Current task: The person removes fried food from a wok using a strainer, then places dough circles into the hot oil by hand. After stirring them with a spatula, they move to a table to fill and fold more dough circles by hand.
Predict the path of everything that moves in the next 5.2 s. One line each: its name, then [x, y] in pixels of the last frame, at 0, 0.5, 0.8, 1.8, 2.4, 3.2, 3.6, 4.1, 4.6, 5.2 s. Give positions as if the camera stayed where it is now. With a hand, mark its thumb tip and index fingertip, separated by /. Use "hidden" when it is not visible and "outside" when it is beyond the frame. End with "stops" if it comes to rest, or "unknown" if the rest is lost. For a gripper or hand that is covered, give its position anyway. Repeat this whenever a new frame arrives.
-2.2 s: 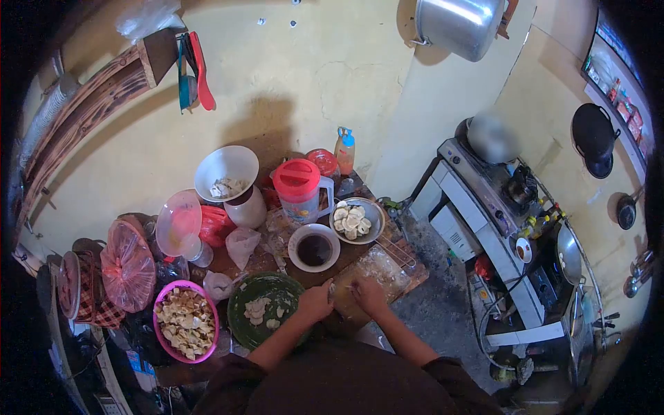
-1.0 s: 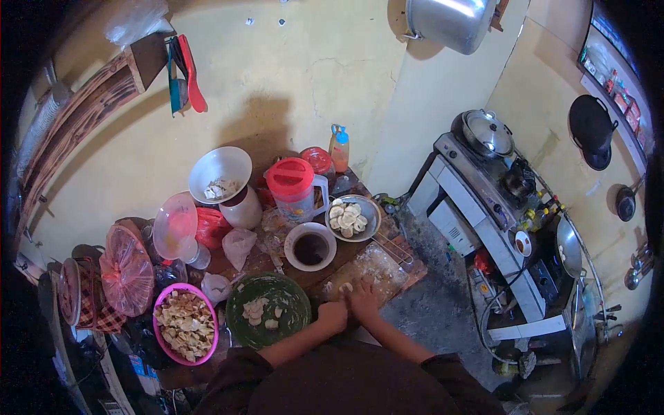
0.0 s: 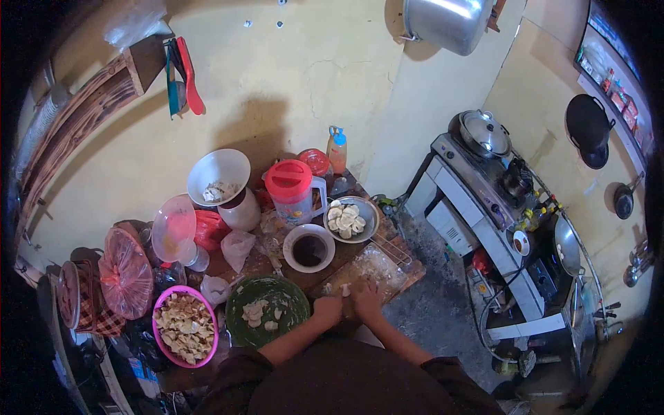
short dark rolling pin: [348, 307] [348, 307] [347, 309] [345, 307] [344, 307] [346, 306] [331, 318] stops
left hand: [338, 310]/[340, 289] [340, 308]/[341, 290] [336, 313]/[338, 297] [335, 311]/[338, 288] [335, 313]/[337, 293] [337, 309]/[338, 290] [333, 299]/[327, 272] [328, 297]/[323, 275] [326, 296]/[321, 274] [332, 302]/[333, 289]

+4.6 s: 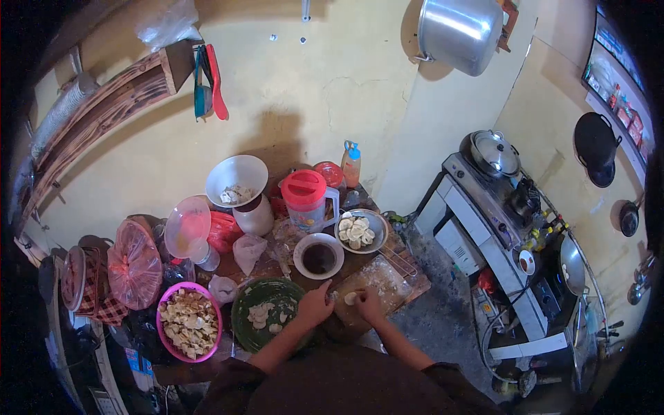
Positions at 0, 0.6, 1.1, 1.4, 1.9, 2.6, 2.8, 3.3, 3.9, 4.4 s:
small flat dough circle: [351, 298] [350, 297] [350, 297] [350, 297] [350, 297] [350, 297] [350, 297] [347, 296] [338, 288] [340, 290]
small piece of dough: hidden hidden hidden hidden hidden hidden hidden hidden [262, 313] [302, 302]
left hand: [332, 301]/[329, 280] [338, 308]/[339, 295] [317, 301]/[319, 286] [291, 298]/[291, 283] [272, 301]/[270, 286] [224, 306]/[221, 292] [206, 315]/[201, 300] [204, 324]/[198, 310] [283, 322]/[277, 315] [294, 303]/[296, 295]
right hand: [355, 296]/[356, 292] [359, 304]/[354, 292] [349, 305]/[347, 296] [355, 306]/[352, 295] [354, 307]/[351, 294] [350, 305]/[354, 288] [351, 302]/[355, 290] [350, 295]/[352, 291] [342, 294]/[342, 279] [312, 301]/[304, 299]

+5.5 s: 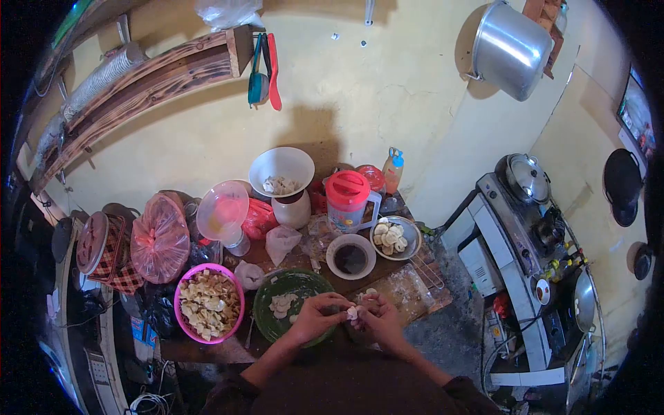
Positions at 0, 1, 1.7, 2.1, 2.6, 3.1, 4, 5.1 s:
small piece of dough: [353, 312] [362, 308] [355, 305] [358, 307] [357, 305] [367, 304] [365, 310] [370, 313]
left hand: [348, 313]/[350, 301] [356, 313]/[354, 306] [351, 309]/[352, 304] [352, 308]/[354, 303] [350, 308]/[351, 302] [357, 308]/[364, 298] [362, 315]/[365, 310] [373, 318]/[374, 324]
right hand: [360, 308]/[358, 301] [368, 308]/[368, 303] [369, 304]/[363, 296] [364, 311]/[363, 305] [364, 310]/[365, 307] [367, 307]/[369, 294] [371, 311]/[367, 309] [378, 308]/[373, 311]

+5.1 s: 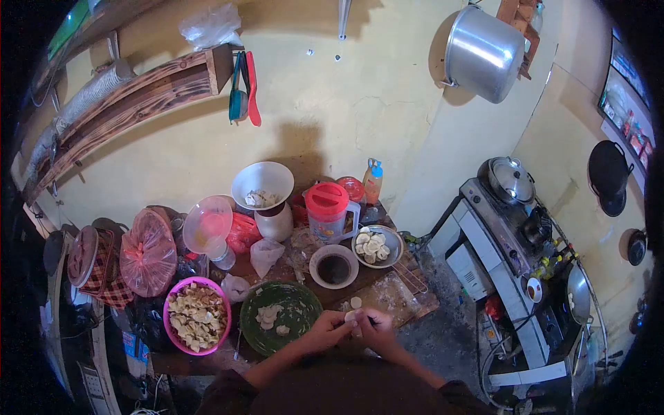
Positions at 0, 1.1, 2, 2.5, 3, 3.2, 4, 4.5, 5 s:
small piece of dough: [351, 317] [373, 323] [367, 325] stops
short dark rolling pin: [338, 333] [338, 333] [366, 335] [365, 334] [365, 337] [366, 337] [366, 337] [363, 337] [358, 332]
left hand: [353, 323]/[356, 329] [345, 320]/[340, 317] [354, 336]/[359, 329] [355, 335]/[367, 322] [353, 341]/[362, 328] [355, 340]/[364, 329] [354, 339]/[359, 330] [351, 341]/[358, 330] [347, 332]/[348, 323]
right hand: [358, 313]/[354, 316] [370, 322]/[373, 324] [372, 339]/[371, 326] [371, 333]/[374, 333] [371, 338]/[373, 335] [370, 338]/[372, 338] [374, 334]/[375, 329] [372, 340]/[372, 328] [369, 340]/[363, 324]

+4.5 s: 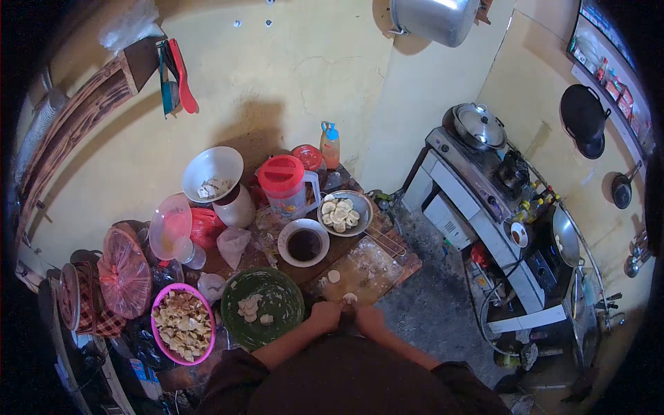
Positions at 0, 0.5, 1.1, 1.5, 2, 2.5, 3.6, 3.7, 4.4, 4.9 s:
left hand: [336, 319]/[341, 306] [330, 311]/[330, 300] [329, 310]/[329, 300] [328, 312]/[329, 289] [328, 312]/[331, 289] [329, 311]/[330, 290] [327, 311]/[329, 289] [327, 311]/[328, 290] [333, 317]/[339, 299] [336, 318]/[345, 298]
right hand: [358, 314]/[355, 301] [355, 314]/[346, 298] [359, 312]/[351, 297] [361, 311]/[353, 294] [362, 318]/[354, 297] [357, 315]/[349, 298] [351, 299]/[356, 294] [350, 299]/[355, 294] [364, 309]/[360, 303] [357, 309]/[355, 301]

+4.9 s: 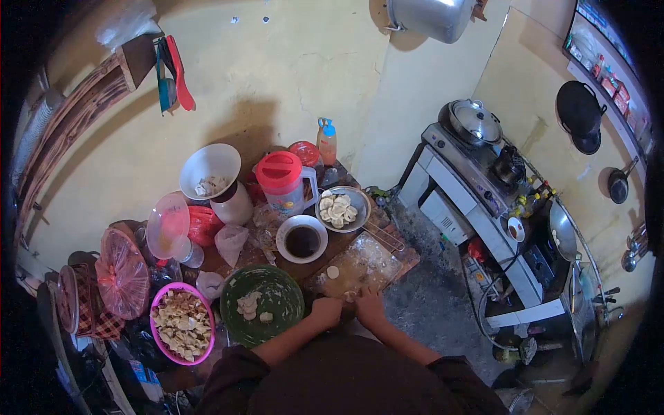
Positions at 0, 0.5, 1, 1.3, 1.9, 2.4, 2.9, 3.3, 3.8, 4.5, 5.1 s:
left hand: [336, 314]/[344, 294] [331, 310]/[330, 297] [333, 315]/[333, 288] [331, 315]/[333, 290] [338, 318]/[344, 295] [334, 320]/[339, 302] [338, 313]/[342, 298] [337, 318]/[344, 302] [329, 306]/[328, 297] [329, 306]/[327, 297] [328, 306]/[329, 289]

